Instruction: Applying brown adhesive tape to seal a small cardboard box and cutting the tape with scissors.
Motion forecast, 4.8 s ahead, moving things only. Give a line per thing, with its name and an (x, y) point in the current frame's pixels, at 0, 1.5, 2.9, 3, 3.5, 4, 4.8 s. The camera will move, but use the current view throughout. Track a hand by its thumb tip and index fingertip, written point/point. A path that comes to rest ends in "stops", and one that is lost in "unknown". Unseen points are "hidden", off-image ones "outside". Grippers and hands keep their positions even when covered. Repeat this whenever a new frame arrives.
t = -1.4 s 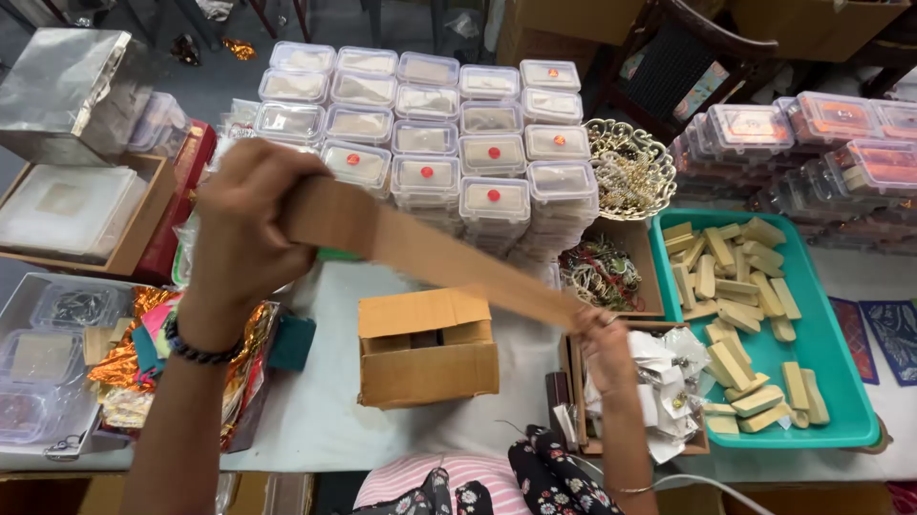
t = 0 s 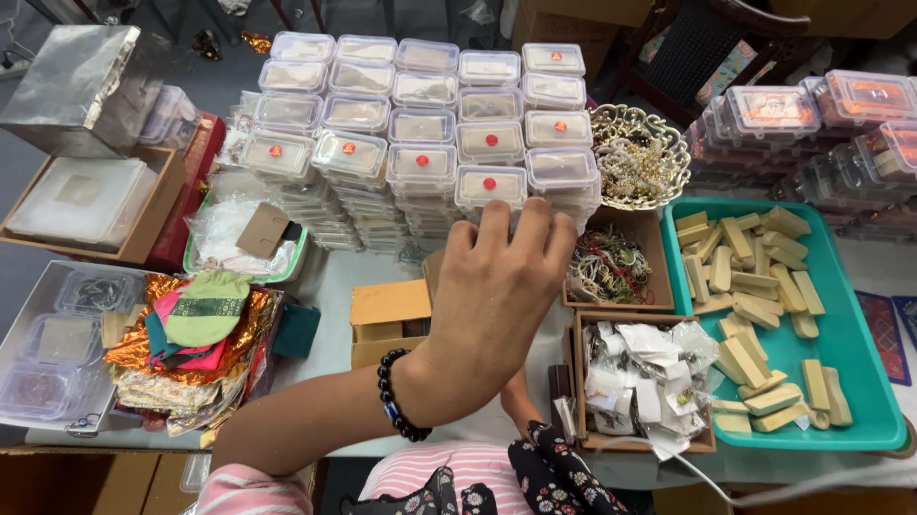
brown adhesive tape roll: (437, 270) (524, 245) (288, 308) (271, 310) (254, 321) (280, 328) (286, 335)
small cardboard box: (394, 323) (413, 334) (418, 334) (417, 333) (398, 332) stops
left hand: (532, 274)/(548, 223) (414, 342)/(424, 317) (400, 350)/(397, 317) (402, 353)/(390, 312) (370, 360)/(365, 342) (314, 373)/(318, 330) (271, 340)/(304, 315)
right hand: (469, 326)/(453, 311) (544, 246)/(559, 192) (310, 314)/(301, 268) (289, 313)/(279, 271) (272, 325)/(260, 288) (286, 327)/(271, 297) (301, 381)/(327, 315)

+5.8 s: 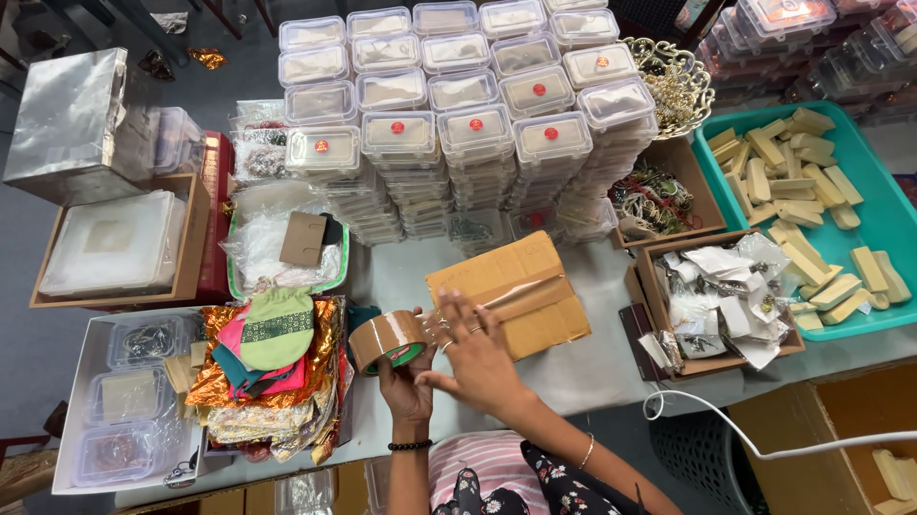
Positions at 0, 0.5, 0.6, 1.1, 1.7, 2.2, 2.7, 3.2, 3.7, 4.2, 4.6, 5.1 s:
brown adhesive tape roll: (388, 340) (400, 336) (399, 337) (403, 335) (411, 336) (410, 337) (409, 348) (408, 354) (422, 348) (420, 416) (426, 420) (439, 407)
small cardboard box: (509, 300) (509, 300) (509, 300) (509, 300) (509, 300) (509, 300) (509, 300) (509, 300) (511, 301) (475, 311) (422, 310) (417, 309)
left hand: (375, 353)/(397, 319) (389, 346)/(405, 313) (390, 347)/(405, 313) (390, 345)/(408, 317) (414, 341)/(413, 330) (415, 339)/(411, 330) (411, 350)/(409, 340) (409, 354)/(408, 346) (426, 352)/(428, 344) (434, 421)/(402, 405) (445, 442)/(420, 427) (448, 437)/(441, 416)
right hand: (423, 376)/(442, 306) (508, 345)/(537, 288) (476, 364)/(502, 303) (457, 369)/(472, 305) (455, 374)/(477, 302) (457, 374)/(479, 303) (455, 375)/(478, 304) (516, 354)/(570, 305) (571, 320)/(570, 306) (536, 288)/(527, 275) (457, 255)/(448, 251) (448, 254)/(444, 242)

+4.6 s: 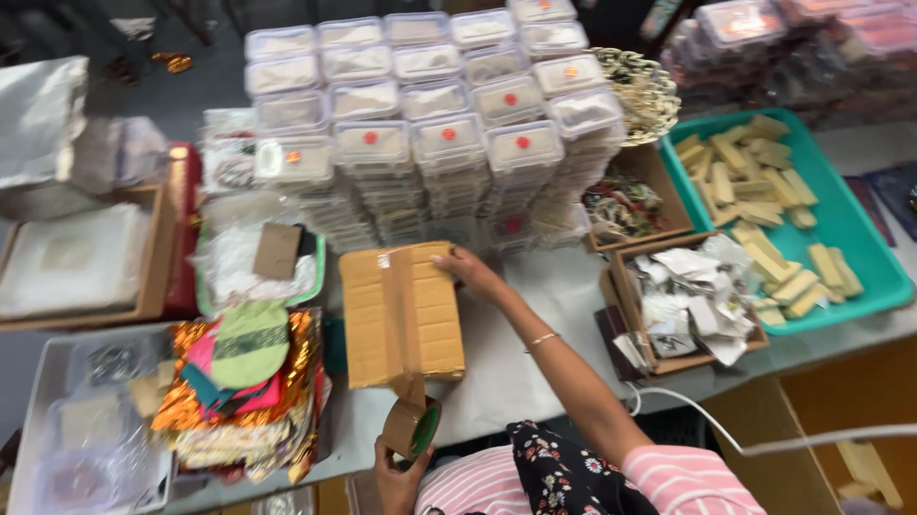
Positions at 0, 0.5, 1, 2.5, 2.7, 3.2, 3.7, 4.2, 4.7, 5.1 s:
brown adhesive tape roll: (411, 426) (423, 412) (437, 397) (448, 392) stops
left hand: (431, 447)/(405, 434) (434, 442)/(426, 421) (453, 426)/(451, 413) (424, 369)/(407, 345) (425, 372)/(407, 346) (429, 375)/(404, 347) (439, 372)/(408, 351) (439, 368)/(409, 350) (440, 365)/(408, 347) (432, 367)/(401, 355)
right hand: (436, 259)/(427, 255) (427, 258)/(422, 246) (411, 246)/(402, 241) (437, 359)/(428, 324) (437, 360)/(430, 323) (422, 371)/(442, 329) (429, 365)/(446, 330) stops

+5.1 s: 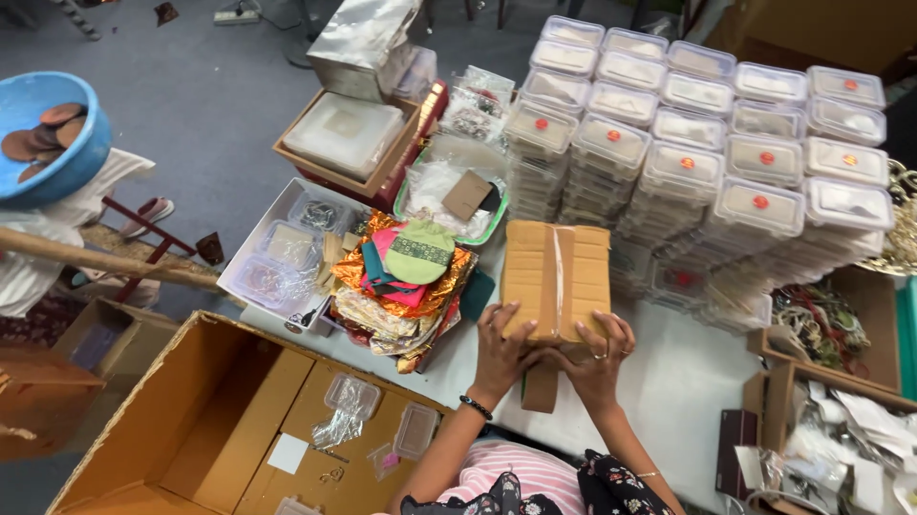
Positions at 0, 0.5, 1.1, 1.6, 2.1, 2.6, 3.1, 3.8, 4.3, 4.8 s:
brown adhesive tape roll: (540, 388) (540, 388) (540, 388) (540, 388) (518, 366) (520, 366) (516, 362) (514, 367) stops
small cardboard box: (557, 283) (556, 281) (551, 283) (536, 272) (519, 267) (516, 267) (506, 268) (506, 270) (513, 275) (514, 276)
left hand: (544, 350)/(531, 322) (488, 326)/(495, 299) (489, 298)/(513, 301) (468, 327)/(477, 329) (508, 346)/(506, 333) (511, 339)/(512, 338) (507, 335)/(506, 334) (500, 341)/(498, 336) (509, 344)/(508, 345) (509, 345)/(507, 347)
right hand: (546, 352)/(579, 326) (589, 360)/(622, 320) (588, 328)/(566, 324) (586, 344)/(580, 336) (517, 393)/(527, 387) (520, 390)/(531, 394) (525, 388)/(530, 388) (521, 391)/(531, 394) stops

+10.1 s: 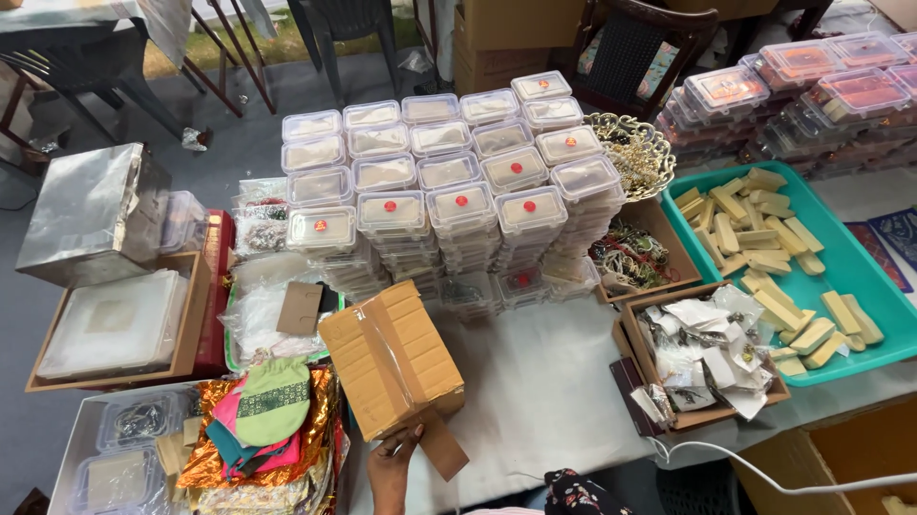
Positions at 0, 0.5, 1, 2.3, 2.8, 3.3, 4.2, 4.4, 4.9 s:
blue-handled scissors: hidden hidden hidden (533, 429) (550, 428) (544, 387) (552, 417) (535, 432) (486, 417)
left hand: (417, 431)/(417, 426) (416, 430)/(416, 431) (420, 433)/(418, 434) (459, 445)/(413, 430) (454, 443)/(416, 424) (456, 438)/(422, 421) (455, 454)/(426, 427) (442, 453)/(431, 427) (441, 452)/(421, 416)

